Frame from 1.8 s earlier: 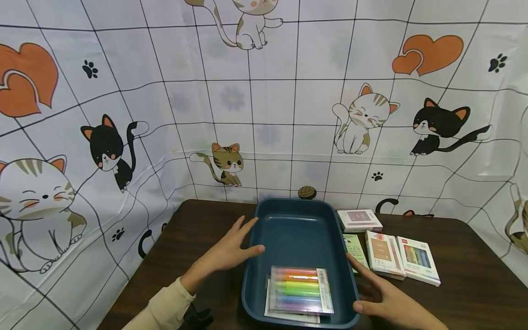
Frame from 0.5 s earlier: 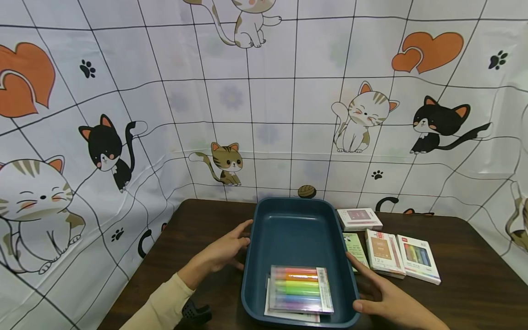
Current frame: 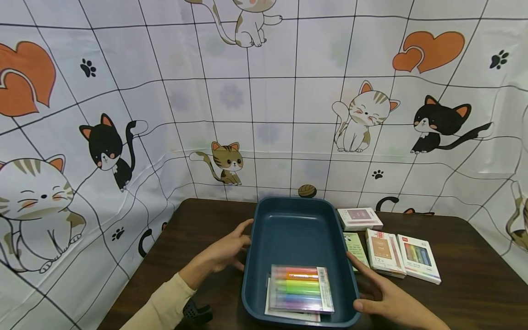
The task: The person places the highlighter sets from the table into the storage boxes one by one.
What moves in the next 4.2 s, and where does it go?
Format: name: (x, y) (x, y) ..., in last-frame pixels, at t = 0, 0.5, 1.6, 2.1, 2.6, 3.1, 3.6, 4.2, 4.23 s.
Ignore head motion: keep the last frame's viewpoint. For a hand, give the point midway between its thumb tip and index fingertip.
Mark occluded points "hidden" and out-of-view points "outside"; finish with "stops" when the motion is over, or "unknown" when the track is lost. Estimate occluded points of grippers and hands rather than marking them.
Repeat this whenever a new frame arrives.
right hand: (346, 270) (347, 271) (348, 269) (348, 269) (357, 268) (387, 258) (408, 249) (414, 250) (414, 251)

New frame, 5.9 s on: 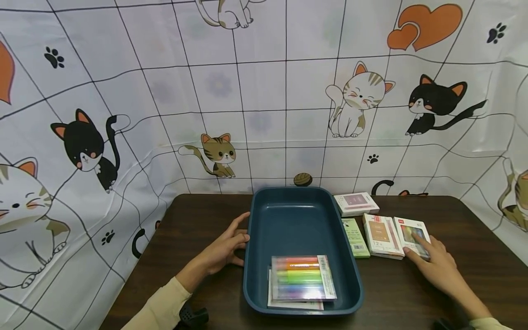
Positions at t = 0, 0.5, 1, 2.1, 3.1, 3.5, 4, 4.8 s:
white box of multicolored pastel highlighters: (414, 238) (414, 237) (414, 236) (425, 229) (390, 218) (365, 221) (333, 231) (299, 257)
right hand: (405, 239) (405, 240) (412, 238) (424, 228) (392, 220) (367, 224) (336, 232) (305, 256)

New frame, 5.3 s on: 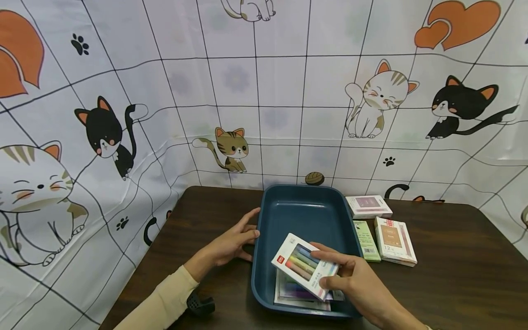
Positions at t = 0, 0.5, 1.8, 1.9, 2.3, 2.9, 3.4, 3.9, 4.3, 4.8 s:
white box of multicolored pastel highlighters: (305, 266) (303, 270) (300, 277) stops
right hand: (310, 266) (308, 268) (326, 249) (325, 250) (331, 248) (345, 236) (356, 229) (367, 226) (376, 228) (384, 229)

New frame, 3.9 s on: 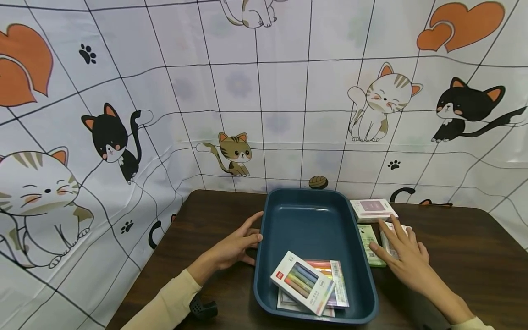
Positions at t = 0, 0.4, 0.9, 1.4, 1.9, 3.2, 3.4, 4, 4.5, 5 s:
right hand: (372, 230) (381, 232) (389, 233) (388, 236) (388, 240) (388, 245) (388, 244) (389, 243) (391, 239) (391, 238)

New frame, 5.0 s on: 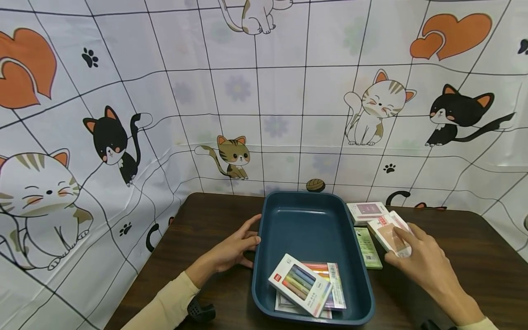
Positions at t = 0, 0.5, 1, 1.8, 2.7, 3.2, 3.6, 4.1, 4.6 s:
white box of peach highlighters: (392, 236) (384, 235) (364, 246) (338, 242) (313, 217) (302, 217) (302, 221) (303, 235) (305, 237)
right hand: (387, 239) (380, 240) (363, 249) (337, 246) (313, 219) (302, 217) (301, 221) (300, 221) (311, 212)

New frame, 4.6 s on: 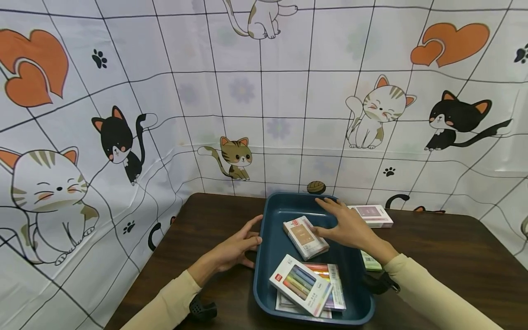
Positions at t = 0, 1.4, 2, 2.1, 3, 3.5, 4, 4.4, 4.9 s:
right hand: (312, 213) (355, 209) (370, 209) (372, 209) (366, 208) (365, 208) (364, 204) (369, 202) (377, 198)

